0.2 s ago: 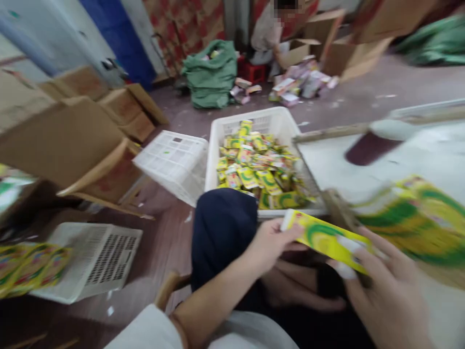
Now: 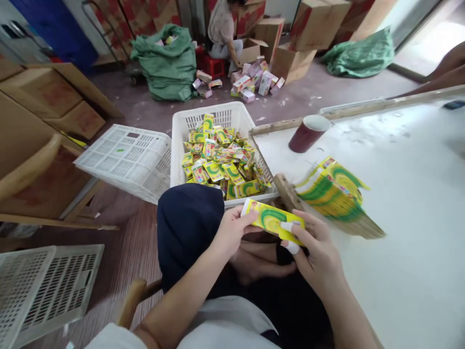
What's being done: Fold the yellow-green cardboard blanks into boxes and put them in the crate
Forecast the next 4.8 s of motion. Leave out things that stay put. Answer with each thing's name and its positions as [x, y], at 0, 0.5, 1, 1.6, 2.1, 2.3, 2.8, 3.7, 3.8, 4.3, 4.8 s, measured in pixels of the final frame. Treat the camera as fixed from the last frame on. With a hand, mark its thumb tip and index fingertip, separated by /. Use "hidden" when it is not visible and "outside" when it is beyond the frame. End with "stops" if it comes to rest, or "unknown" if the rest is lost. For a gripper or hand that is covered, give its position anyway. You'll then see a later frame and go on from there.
yellow-green cardboard box: [273, 220] [260, 191] hidden hidden hidden hidden hidden hidden hidden hidden hidden
yellow-green cardboard box: hidden hidden [340, 178] [243, 212] [275, 213] [275, 223] [284, 241] [274, 231] [275, 231] [278, 231] [220, 171]
left hand: [263, 211]/[261, 212] [250, 188]/[241, 187] [254, 200]/[249, 199] [230, 193]/[247, 199] [277, 227]/[253, 184] [280, 246]/[275, 214] [275, 255]/[284, 234] [276, 247]/[273, 218] [275, 247]/[273, 217] [271, 248]/[275, 218] [261, 204]/[251, 184]
right hand: [284, 237]/[282, 229] [294, 224]/[318, 199] [352, 200]/[368, 188] [249, 240]/[255, 226] [304, 232]/[282, 231] [295, 232]/[321, 208] [286, 238]/[286, 203] [281, 247]/[273, 237] [278, 246]/[273, 232] [276, 240]/[294, 209] [353, 198]/[365, 187]

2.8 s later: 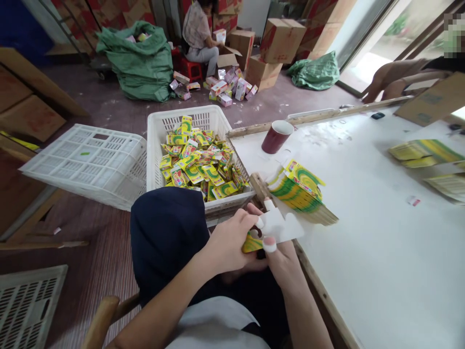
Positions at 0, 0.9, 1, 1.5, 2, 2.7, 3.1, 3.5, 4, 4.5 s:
yellow-green cardboard box: [258, 236] [250, 227] [250, 227] [253, 227] [197, 173] hidden hidden hidden hidden hidden
yellow-green cardboard box: [305, 177] [305, 177] [305, 177] [305, 177] [305, 177] [300, 181] [239, 217] [227, 206] [238, 212] [255, 219]
left hand: [252, 250]/[259, 229] [251, 243]/[249, 216] [251, 243]/[248, 215] [248, 244]/[250, 215] [238, 203]/[228, 184] [259, 228]/[252, 205] [243, 221]/[253, 201] [230, 204]/[238, 204] [236, 202]/[235, 203] [253, 238]/[253, 210]
right hand: [258, 232]/[259, 201] [255, 242]/[249, 233] [252, 241]/[248, 228] [251, 236]/[265, 205] [313, 192]/[321, 182] [296, 204]/[319, 194] [241, 224]/[254, 209] [232, 231]/[247, 202] [258, 219]/[251, 215] unknown

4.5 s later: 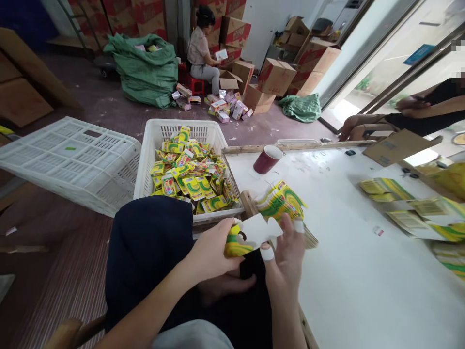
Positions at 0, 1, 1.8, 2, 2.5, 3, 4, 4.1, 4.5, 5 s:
yellow-green cardboard box: [243, 238] [241, 241] [233, 216] [193, 183] hidden hidden hidden hidden hidden hidden
yellow-green cardboard box: hidden hidden hidden [287, 203] [281, 201] [222, 229] [247, 252] [246, 253] [237, 240] [234, 241]
left hand: [240, 257]/[242, 229] [233, 257]/[237, 232] [231, 232]/[222, 204] [221, 212]/[202, 186] [244, 245]/[235, 216] unknown

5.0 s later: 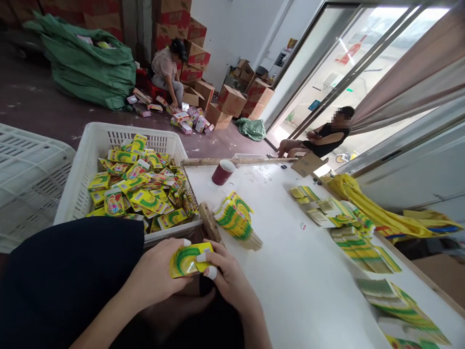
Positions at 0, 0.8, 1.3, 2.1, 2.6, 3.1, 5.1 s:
yellow-green cardboard box: [190, 260] [123, 198] [123, 198] [123, 198] [123, 198] [123, 198] hidden
yellow-green cardboard box: hidden [241, 210] [174, 243] [189, 252] [204, 268] [202, 262] hidden
left hand: [185, 271]/[188, 246] [184, 241]/[175, 220] [171, 242]/[188, 231] [191, 262]/[177, 219] [193, 288]/[203, 253] [189, 282]/[196, 248] [194, 332]/[211, 300]
right hand: [200, 269]/[193, 261] [246, 223]/[248, 218] [186, 269]/[199, 243] [214, 261]/[194, 264] [202, 258]/[196, 234] [206, 260]/[206, 235] [244, 228]/[262, 218]

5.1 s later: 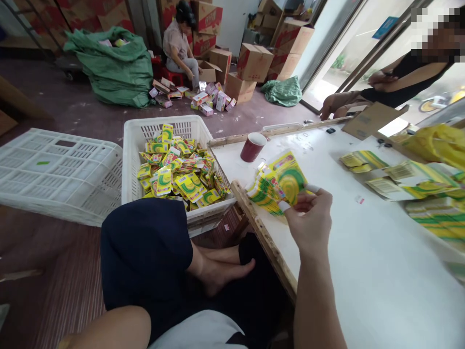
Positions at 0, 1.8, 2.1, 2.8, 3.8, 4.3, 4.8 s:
yellow-green cardboard box: [286, 179] hidden hidden [225, 237] [198, 175] [174, 175] [174, 175]
yellow-green cardboard box: hidden hidden hidden hidden hidden [271, 184] [212, 209]

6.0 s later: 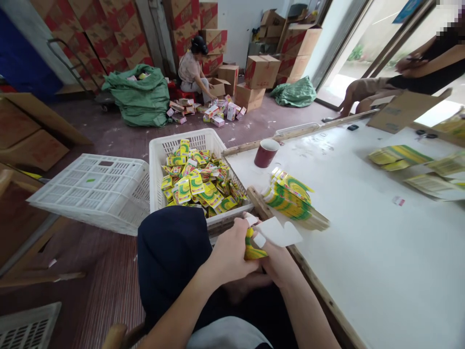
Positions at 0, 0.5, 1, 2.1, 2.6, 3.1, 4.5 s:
yellow-green cardboard box: [258, 240] [253, 234] [246, 234] [179, 182] stops
yellow-green cardboard box: [294, 184] [294, 184] [294, 184] [296, 181] [229, 225] [232, 227] [257, 242]
left hand: [256, 258]/[252, 228] [244, 249]/[244, 220] [240, 247]/[242, 226] [243, 233]/[237, 215] [226, 220]/[239, 210] [225, 224]/[239, 211] [252, 256]/[254, 227]
right hand: [253, 228]/[245, 212] [258, 234]/[251, 212] [257, 244]/[245, 239] [305, 198]/[315, 188] [232, 239]/[245, 221] [241, 237]/[249, 213] [252, 228]/[243, 212]

